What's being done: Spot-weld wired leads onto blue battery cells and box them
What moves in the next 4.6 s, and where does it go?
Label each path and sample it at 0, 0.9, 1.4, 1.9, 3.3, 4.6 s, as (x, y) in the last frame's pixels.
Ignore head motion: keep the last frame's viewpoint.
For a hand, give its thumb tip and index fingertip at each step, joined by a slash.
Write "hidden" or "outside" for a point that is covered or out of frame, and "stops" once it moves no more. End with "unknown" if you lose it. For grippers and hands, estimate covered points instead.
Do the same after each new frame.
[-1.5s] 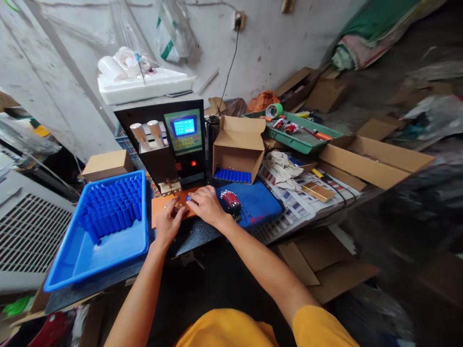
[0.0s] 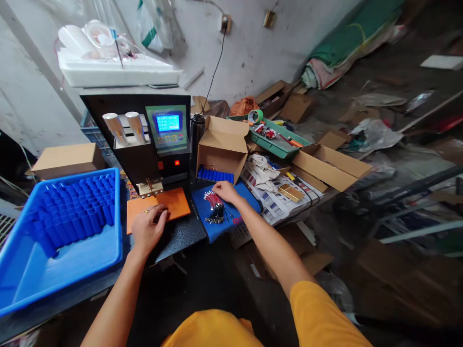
blue battery cell: hidden hidden hidden hidden (51, 232) (156, 199)
red and black wire lead: (212, 191) (225, 183) (226, 180) (222, 179) (159, 204) (163, 195)
left hand: (166, 210)/(165, 207) (165, 211)/(164, 208) (164, 209)/(163, 206) (165, 209)/(164, 205) (69, 227)/(60, 225) (161, 203)/(161, 199)
right hand: (213, 189)/(212, 192) (223, 171)/(227, 176) (228, 166)/(230, 172) (221, 166)/(225, 173) (152, 206)/(159, 208) (162, 191)/(163, 195)

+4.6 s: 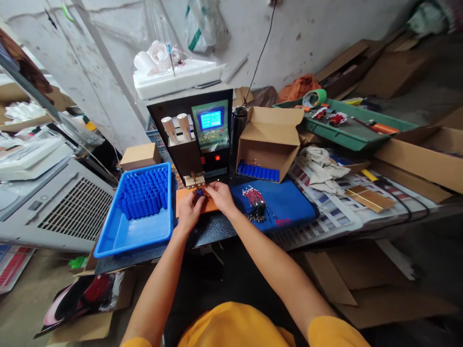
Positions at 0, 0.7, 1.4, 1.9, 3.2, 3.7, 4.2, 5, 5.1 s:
red and black wire lead: (205, 190) (203, 188) (204, 188) (203, 197) (203, 200) (210, 198) (211, 195) (204, 188) (203, 189)
left hand: (203, 197)/(203, 194) (202, 197)/(203, 193) (202, 197)/(202, 193) (201, 196)/(201, 194) (200, 202)/(201, 203) (204, 206)/(205, 193) (205, 197)/(204, 198) (202, 195)/(202, 191) (201, 195)/(202, 191)
right hand: (204, 186)/(205, 190) (198, 186)/(200, 189) (199, 187)/(200, 189) (201, 196)/(206, 201) (202, 202)/(204, 202) (209, 193)/(210, 196) (210, 189)/(214, 195) (203, 187)/(203, 191) (201, 187)/(202, 191)

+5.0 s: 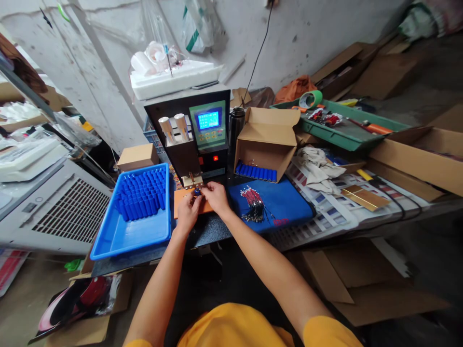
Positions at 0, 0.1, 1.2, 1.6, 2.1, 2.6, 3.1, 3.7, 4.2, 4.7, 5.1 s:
blue battery cell: (197, 192) (196, 193) (196, 193) (196, 194) (198, 194) (205, 197) (240, 170) (246, 169) hidden hidden hidden
red and black wire lead: hidden hidden hidden hidden hidden hidden hidden hidden (250, 191) (260, 184) (261, 182)
left hand: (200, 196)/(200, 191) (200, 196)/(200, 192) (199, 196)/(200, 195) (199, 196)/(200, 196) (200, 196)/(201, 196) (204, 202)/(203, 193) (207, 203)/(206, 199) stops
right hand: (201, 187)/(202, 192) (200, 187)/(200, 191) (199, 187)/(199, 192) (199, 188)/(198, 191) (208, 189)/(208, 190) (205, 198)/(205, 195) (240, 171)/(239, 170) (250, 168)/(246, 166) (251, 189)/(253, 193) (261, 180)/(265, 186) (260, 177)/(265, 182)

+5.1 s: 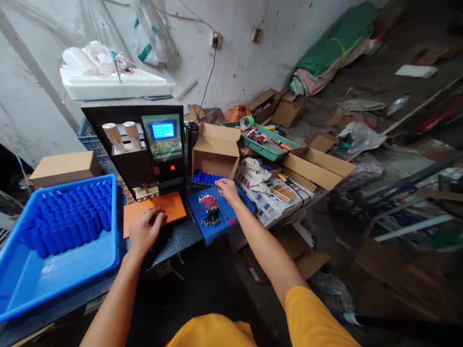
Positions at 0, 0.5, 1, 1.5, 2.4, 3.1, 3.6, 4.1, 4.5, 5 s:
blue battery cell: hidden hidden hidden (107, 220) (95, 215) (153, 202) stops
red and black wire lead: (215, 185) (196, 193) (172, 203) (157, 206) (158, 204) (166, 203) (159, 195) stops
left hand: (163, 213)/(161, 210) (185, 214)/(182, 209) (165, 210)/(167, 213) (122, 215)/(125, 210) (104, 214)/(98, 206) (158, 205)/(156, 201) (158, 204)/(157, 198) stops
right hand: (213, 181)/(218, 185) (195, 179)/(199, 186) (168, 195)/(170, 199) (155, 204)/(159, 207) (159, 199)/(165, 202) (166, 197)/(167, 201) (156, 195)/(156, 197) stops

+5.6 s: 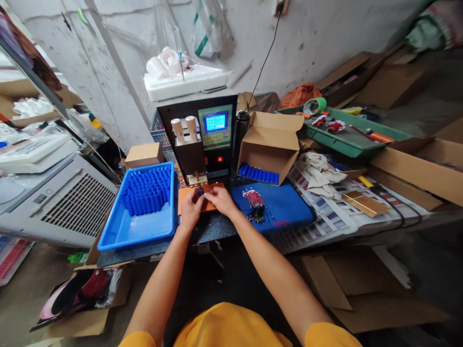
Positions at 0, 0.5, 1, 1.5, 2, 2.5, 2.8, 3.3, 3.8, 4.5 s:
left hand: (204, 194)/(203, 190) (200, 203)/(201, 201) (203, 204)/(203, 207) (202, 205)/(205, 199) (204, 198)/(204, 193) stops

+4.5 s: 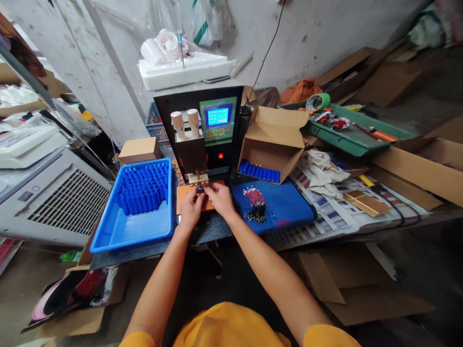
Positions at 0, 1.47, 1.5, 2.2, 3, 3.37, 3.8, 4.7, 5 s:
blue battery cell: (200, 190) (249, 168) (249, 168) hidden hidden hidden hidden hidden hidden
blue battery cell: hidden hidden hidden hidden hidden hidden hidden (155, 196) (191, 192)
red and black wire lead: hidden hidden hidden (253, 193) (249, 187) (227, 191) (206, 199) (206, 196) (217, 195)
left hand: (202, 194)/(204, 191) (221, 200)/(220, 197) (221, 200)/(219, 197) (218, 200)/(217, 198) (230, 204)/(228, 199) (222, 200)/(223, 200) (205, 200)/(205, 202) (163, 197)/(158, 191) (196, 195)/(195, 190)
right hand: (204, 186)/(205, 193) (252, 170)/(249, 167) (253, 169)/(250, 165) (253, 190)/(254, 193) (249, 171)/(249, 179) (226, 180)/(227, 185) (205, 197)/(207, 199) (205, 192)/(208, 194) (217, 187)/(219, 192)

